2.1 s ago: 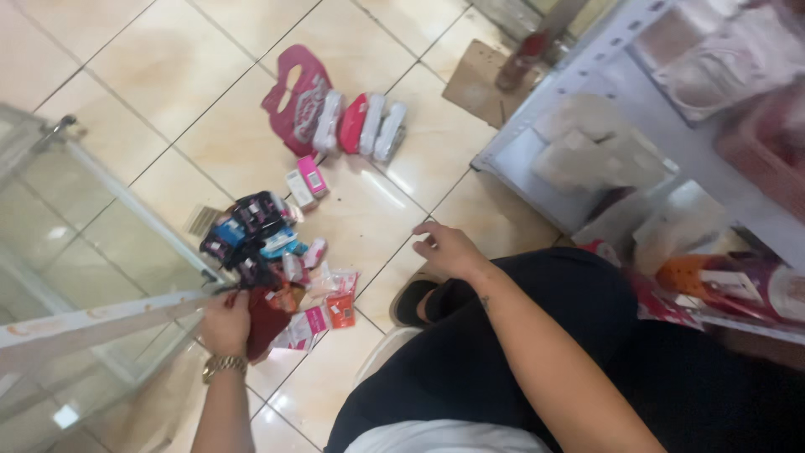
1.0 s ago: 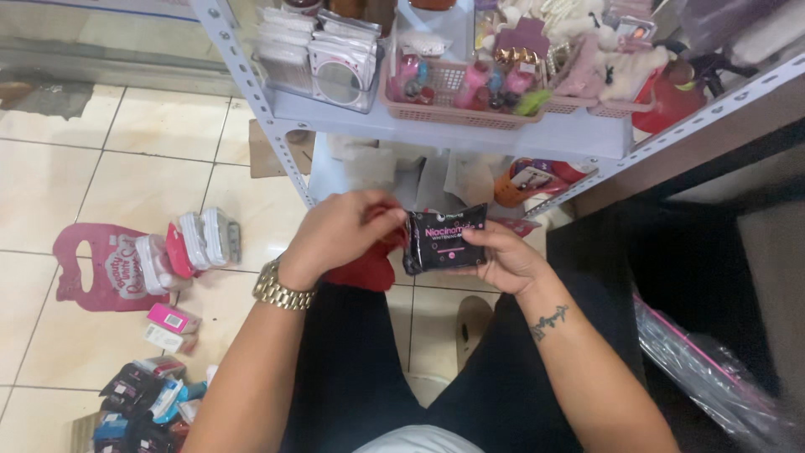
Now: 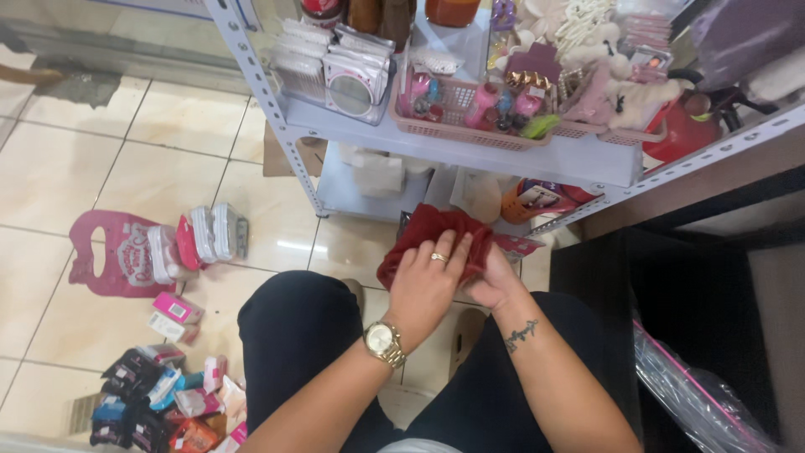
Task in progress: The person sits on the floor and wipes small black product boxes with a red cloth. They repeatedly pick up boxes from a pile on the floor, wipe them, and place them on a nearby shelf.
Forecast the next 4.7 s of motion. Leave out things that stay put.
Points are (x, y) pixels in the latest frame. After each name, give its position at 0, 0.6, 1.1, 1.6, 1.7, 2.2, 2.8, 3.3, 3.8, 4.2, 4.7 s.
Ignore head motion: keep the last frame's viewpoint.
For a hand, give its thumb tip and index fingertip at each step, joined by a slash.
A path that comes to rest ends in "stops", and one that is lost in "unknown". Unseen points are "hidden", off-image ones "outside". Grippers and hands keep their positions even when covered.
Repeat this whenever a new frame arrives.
red cloth: (434, 239) (437, 253) (434, 241) (416, 245) (421, 245) (418, 247) (441, 237) (440, 240) (430, 233) (439, 268) (435, 249)
black Niacinamide soap pack: (409, 224) (446, 225) (480, 260) (461, 257) (467, 264) (463, 257) hidden hidden (458, 258) (455, 239) (463, 251)
left hand: (453, 265)/(469, 238) (457, 280)/(472, 257) (451, 265)/(465, 240) (424, 265)/(436, 240) (439, 266)/(451, 241) (421, 279)/(440, 251) (445, 267)/(462, 242) (458, 270)/(475, 250) (417, 266)/(436, 227) (459, 301)/(479, 280) (457, 277)/(473, 255)
right hand: (469, 216)/(443, 225) (482, 216)/(456, 214) (491, 221)/(457, 235) (476, 222)/(440, 233) (476, 232)/(445, 243) (486, 229)/(458, 225) (448, 265)/(451, 248) (444, 264)/(449, 249) (482, 228)/(448, 241) (489, 225)/(461, 220) (484, 236)/(456, 243)

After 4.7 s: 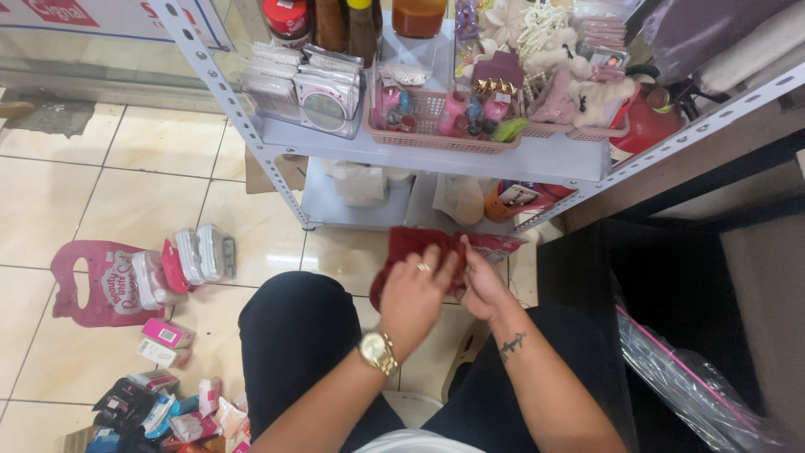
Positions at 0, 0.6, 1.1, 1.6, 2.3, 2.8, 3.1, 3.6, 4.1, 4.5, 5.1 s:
red cloth: (418, 254) (412, 251) (401, 251) (399, 284) (398, 249) (407, 258) (416, 279) (414, 273) (401, 257) (394, 248) (419, 280)
black Niacinamide soap pack: (445, 254) (456, 267) (446, 253) (439, 253) (440, 254) (451, 277) (429, 246) (423, 242) (448, 280) (439, 266) (431, 247)
left hand: (441, 280)/(455, 258) (432, 274)/(442, 251) (397, 271)/(403, 238) (428, 259)/(417, 271) (399, 254)/(396, 229) (426, 273)/(436, 250) (435, 303)/(448, 281) (440, 293)/(452, 273) (422, 269)/(431, 247) (397, 258)/(407, 231) (448, 306)/(461, 283)
right hand: (465, 238)/(439, 246) (465, 235)/(439, 242) (476, 227)/(447, 224) (469, 231)/(477, 225) (465, 228)/(444, 233) (458, 241)/(428, 253) (464, 235)/(438, 226) (457, 236)/(430, 229) (451, 235)/(425, 252) (463, 233)/(433, 232) (465, 235)/(438, 227)

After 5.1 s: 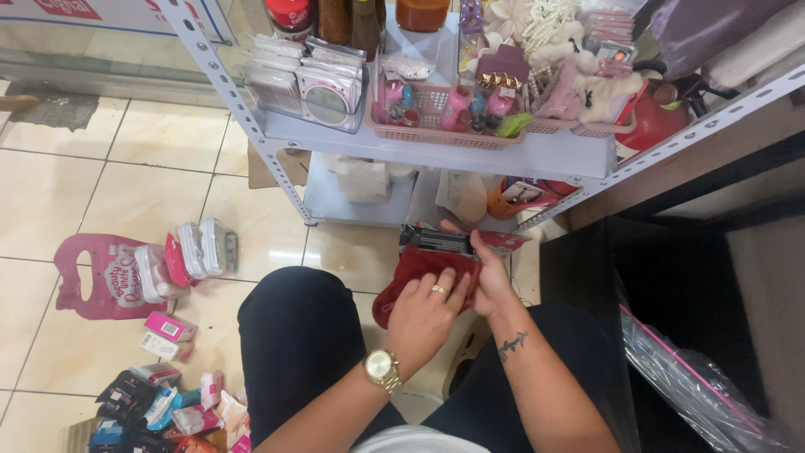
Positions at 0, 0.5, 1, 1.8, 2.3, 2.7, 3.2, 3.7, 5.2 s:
red cloth: (425, 274) (418, 253) (410, 271) (407, 240) (401, 285) (429, 253) (390, 248) (420, 276) (422, 277)
black Niacinamide soap pack: (436, 242) (440, 248) (443, 254) (449, 260) (445, 257) (446, 257) (438, 251) (428, 243) (435, 241)
left hand: (454, 301)/(467, 278) (450, 272)/(462, 254) (425, 298)/(443, 282) (401, 255)/(415, 226) (439, 254)/(431, 252) (451, 263)/(439, 252) (394, 246)/(389, 227) (448, 291)/(459, 265) (446, 296)/(456, 268)
right hand: (472, 229)/(445, 221) (495, 225)/(437, 243) (472, 231)/(445, 227) (473, 227)/(446, 226) (476, 227)/(453, 217) (453, 234)/(444, 224) (466, 231)/(451, 239) (463, 238)/(445, 248) (473, 229)/(443, 238)

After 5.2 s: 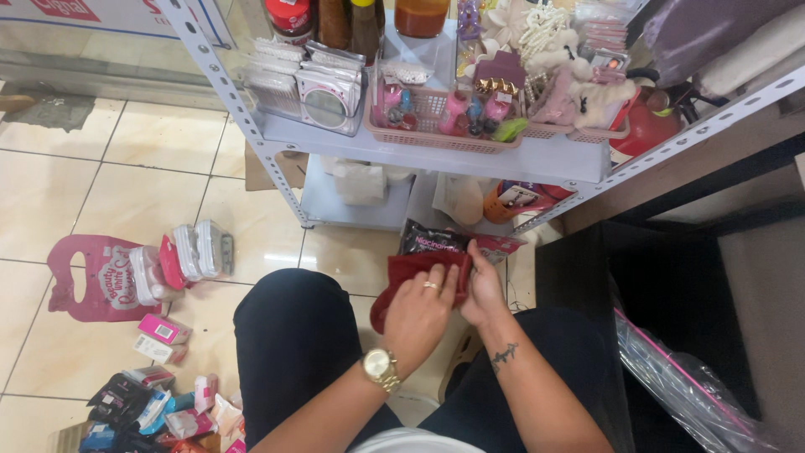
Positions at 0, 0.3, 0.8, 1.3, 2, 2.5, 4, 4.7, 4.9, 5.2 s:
red cloth: (421, 277) (399, 250) (404, 247) (409, 248) (409, 248) (418, 263) (407, 270) (406, 252) (406, 256) (423, 278)
black Niacinamide soap pack: (434, 242) (442, 261) (450, 266) (456, 268) (457, 268) (421, 234) (445, 255) (452, 265) (454, 263) (436, 248)
left hand: (445, 296)/(455, 268) (401, 263)/(410, 235) (423, 259)/(429, 237) (433, 260)/(445, 246) (427, 260)/(439, 241) (441, 281)/(453, 255) (431, 303)/(447, 287) (416, 263)/(428, 239) (416, 269)/(428, 244) (442, 297)/(456, 272)
right hand: (472, 230)/(442, 239) (463, 235)/(438, 245) (464, 239)/(441, 248) (432, 272)/(438, 261) (433, 271)/(439, 261) (460, 239)/(439, 252) (458, 239)/(434, 259) (467, 234)/(443, 248) (467, 226)/(442, 242) (471, 228)/(443, 239)

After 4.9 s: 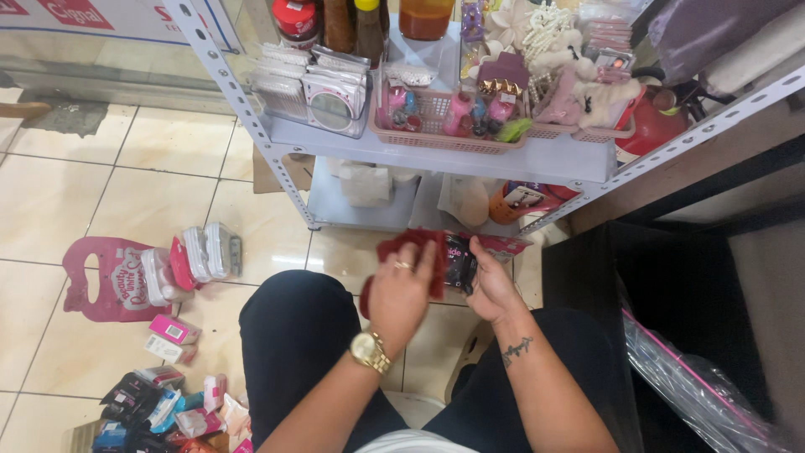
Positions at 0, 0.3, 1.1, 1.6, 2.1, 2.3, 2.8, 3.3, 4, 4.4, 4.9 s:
red cloth: (410, 257) (428, 278) (407, 248) (396, 282) (382, 278) (400, 244) (429, 275) (421, 261) (431, 282) (472, 123) outside
black Niacinamide soap pack: (458, 263) (440, 248) (449, 266) (448, 262) (447, 266) (449, 260) (443, 238) (443, 229) (470, 211) outside outside
left hand: (420, 270)/(432, 244) (447, 298)/(460, 272) (405, 261)/(418, 232) (430, 261)/(426, 250) (419, 255)/(407, 257) (402, 264)/(402, 238) (451, 309)/(466, 270) (446, 290)/(464, 257) (405, 285)/(425, 198) (512, 122)/outside outside
right hand: (471, 226)/(446, 243) (475, 228)/(447, 240) (470, 235)/(440, 237) (483, 231)/(451, 227) (453, 273)/(464, 252) (456, 260)/(463, 248) (476, 239)/(478, 246) (478, 236)/(477, 239) (513, 194)/(491, 189) outside outside

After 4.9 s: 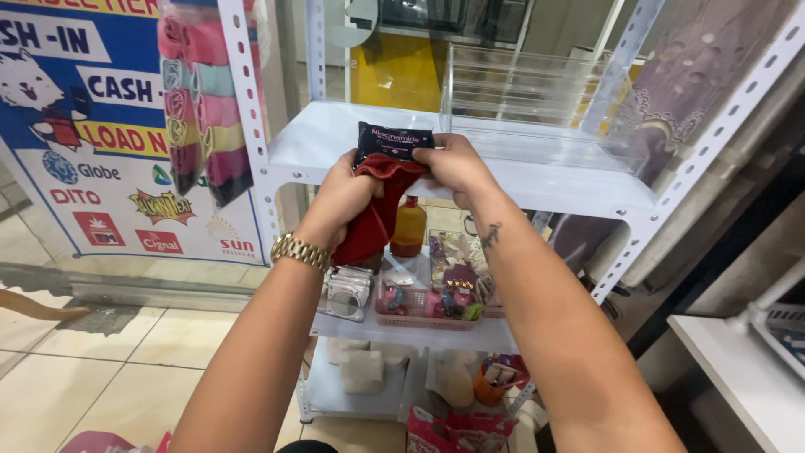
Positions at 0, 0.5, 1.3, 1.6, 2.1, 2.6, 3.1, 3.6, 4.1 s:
red cloth: (377, 201) (376, 197) (208, 432) outside outside outside outside outside outside
left hand: (392, 195)/(368, 151) (386, 197)/(362, 154) (212, 423)/(204, 389) outside outside outside outside outside outside
right hand: (411, 152)/(420, 147) (408, 154)/(423, 153) (301, 391)/(295, 376) outside outside outside outside outside outside

